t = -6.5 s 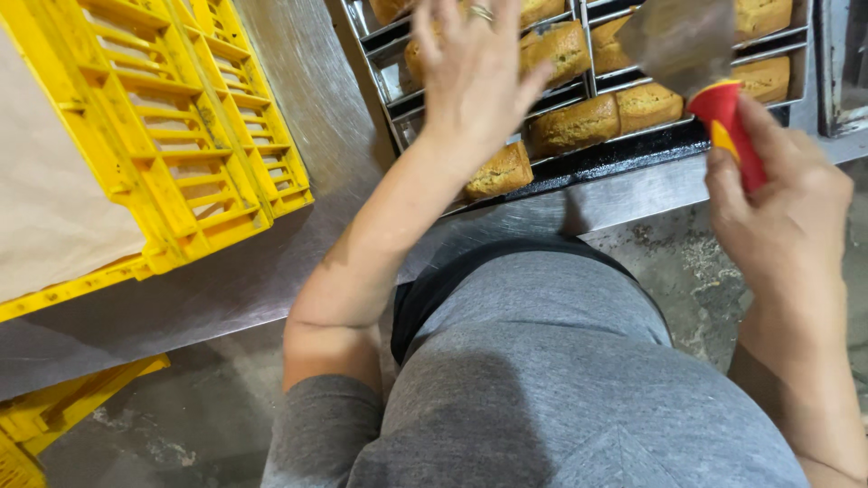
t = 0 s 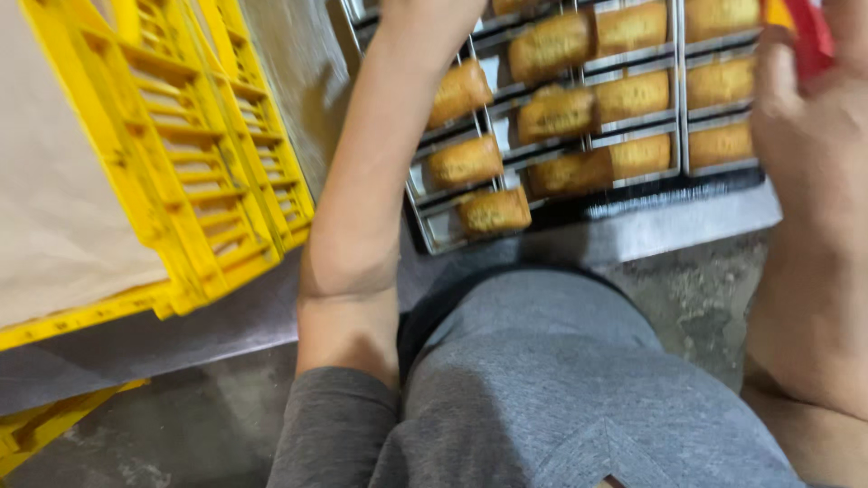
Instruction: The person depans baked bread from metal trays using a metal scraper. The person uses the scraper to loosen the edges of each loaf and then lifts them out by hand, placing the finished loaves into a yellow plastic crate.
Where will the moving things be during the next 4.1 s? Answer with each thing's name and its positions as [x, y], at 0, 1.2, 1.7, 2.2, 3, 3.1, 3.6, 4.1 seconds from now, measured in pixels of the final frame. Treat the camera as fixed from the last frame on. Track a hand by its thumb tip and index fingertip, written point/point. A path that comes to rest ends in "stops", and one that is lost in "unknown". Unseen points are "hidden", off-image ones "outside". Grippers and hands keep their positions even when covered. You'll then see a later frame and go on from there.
metal scraper with red and yellow handle: [800, 24] [685, 171] [713, 179] [701, 158] [658, 150] [644, 149] [655, 144] [653, 134]
small golden bread loaf: [640, 156] [619, 149] [619, 149] [555, 176] stops
small golden bread loaf: [632, 96] [632, 96] [632, 96] [632, 96] [632, 96] [632, 96] [600, 140] [612, 134]
right hand: [784, 71]/[786, 28] [694, 224]/[699, 183] [737, 231]/[749, 198] [729, 224]/[740, 186] [689, 209]/[695, 170] [668, 204]/[670, 166] [666, 199]/[671, 158] [668, 193]/[674, 151]

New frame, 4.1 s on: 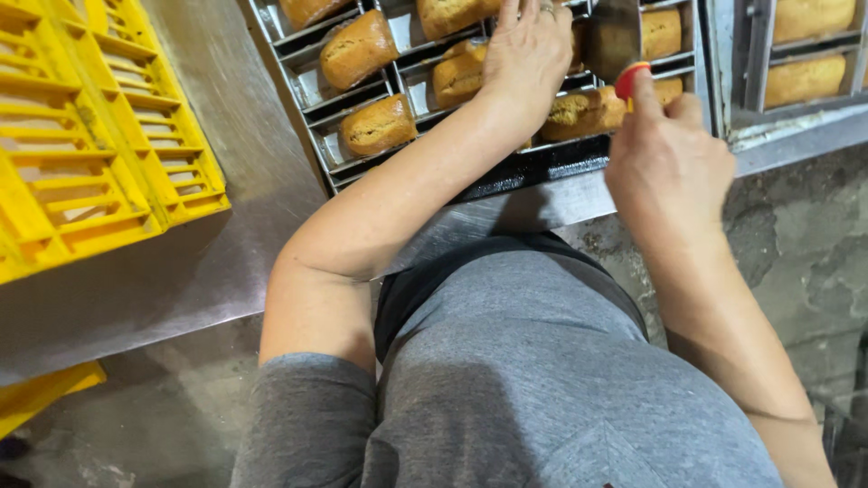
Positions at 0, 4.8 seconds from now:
metal scraper with red and yellow handle: [624, 57] outside
small golden bread loaf: [572, 43] [468, 110]
right hand: [636, 125]/[646, 78] outside

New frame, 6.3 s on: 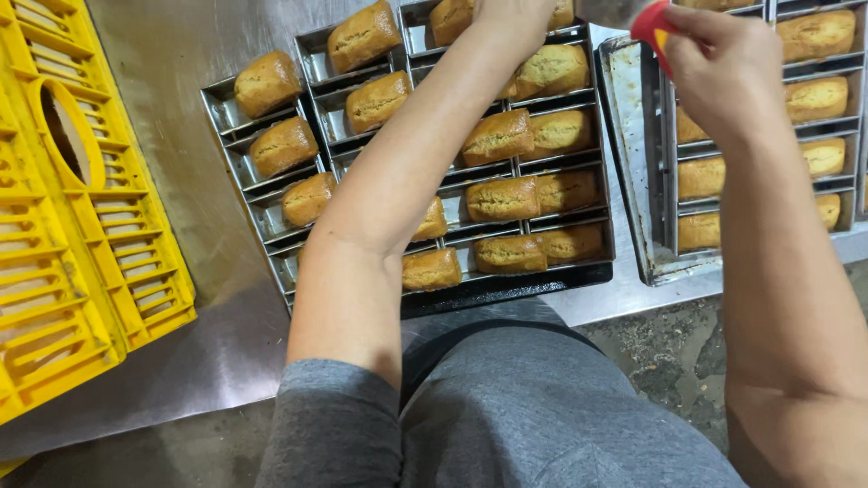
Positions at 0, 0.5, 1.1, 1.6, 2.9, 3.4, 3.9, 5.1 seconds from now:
metal scraper with red and yellow handle: [643, 16] [665, 24] [631, 22] [668, 27] [656, 33] [691, 43] [590, 32] [615, 34]
right hand: [672, 34]/[670, 5] [699, 64]/[699, 29] [646, 61]/[644, 9] [699, 63]/[691, 36] [686, 58]/[681, 33] [709, 82]/[717, 43] [607, 74]/[599, 43] [629, 75]/[628, 36]

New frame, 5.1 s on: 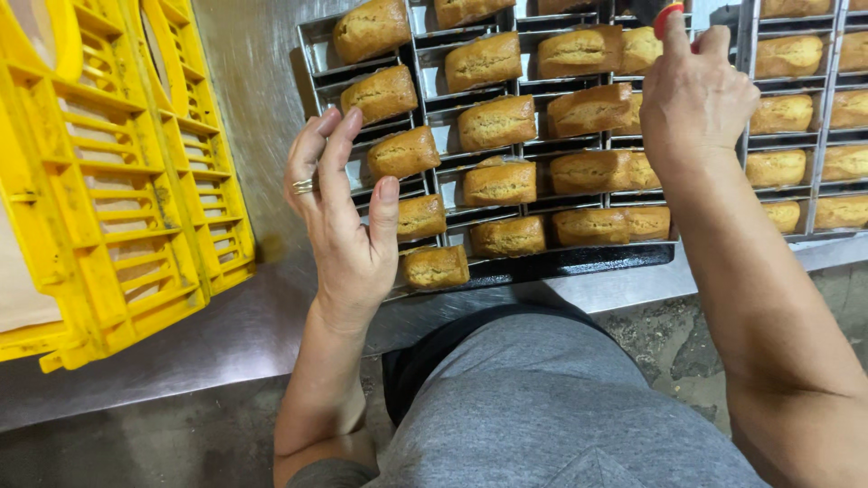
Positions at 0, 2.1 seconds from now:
metal scraper with red and yellow handle: [665, 16] [771, 1]
right hand: [674, 61]/[678, 19] [797, 42]/[803, 13]

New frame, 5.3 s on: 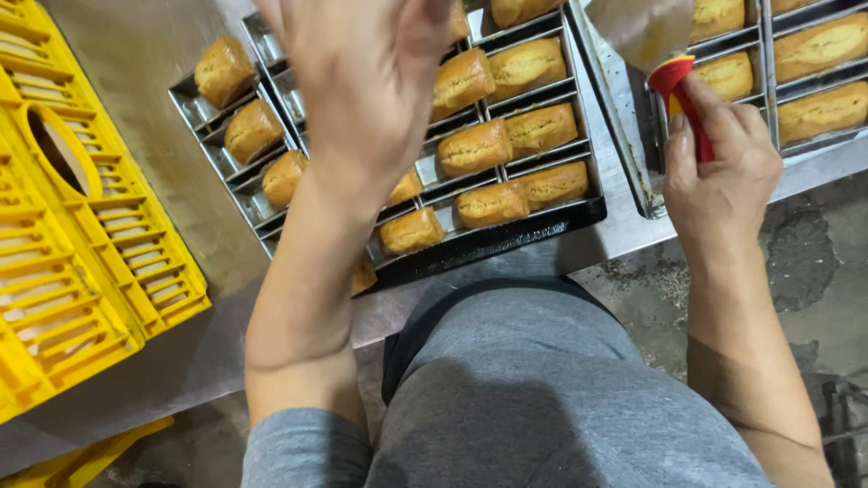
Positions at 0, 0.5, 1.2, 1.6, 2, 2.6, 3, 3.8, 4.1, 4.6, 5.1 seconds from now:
metal scraper with red and yellow handle: [658, 52] [625, 64] [659, 66] [689, 81] [620, 118] [644, 124] [694, 123] [625, 156] [650, 152] [706, 166] [811, 196]
small golden bread loaf: [525, 68] [525, 68] [563, 45] [551, 59] stops
small golden bread loaf: [540, 129] [540, 129] [540, 129] [540, 129] [558, 105] [563, 113] [578, 92] stops
small golden bread loaf: [556, 183] [556, 183] [556, 183] [556, 183] [556, 183] [556, 183] [556, 183] [575, 145] [580, 145] [600, 141] [512, 167]
right hand: [683, 122]/[692, 77] [642, 125]/[642, 93] [685, 132]/[691, 103] [719, 159]/[725, 118] [637, 185]/[642, 153] [676, 179]/[678, 153] [713, 190]/[729, 160] [644, 220]/[647, 188] [686, 210]/[688, 186] [727, 232]/[734, 209] [808, 256]/[817, 233]

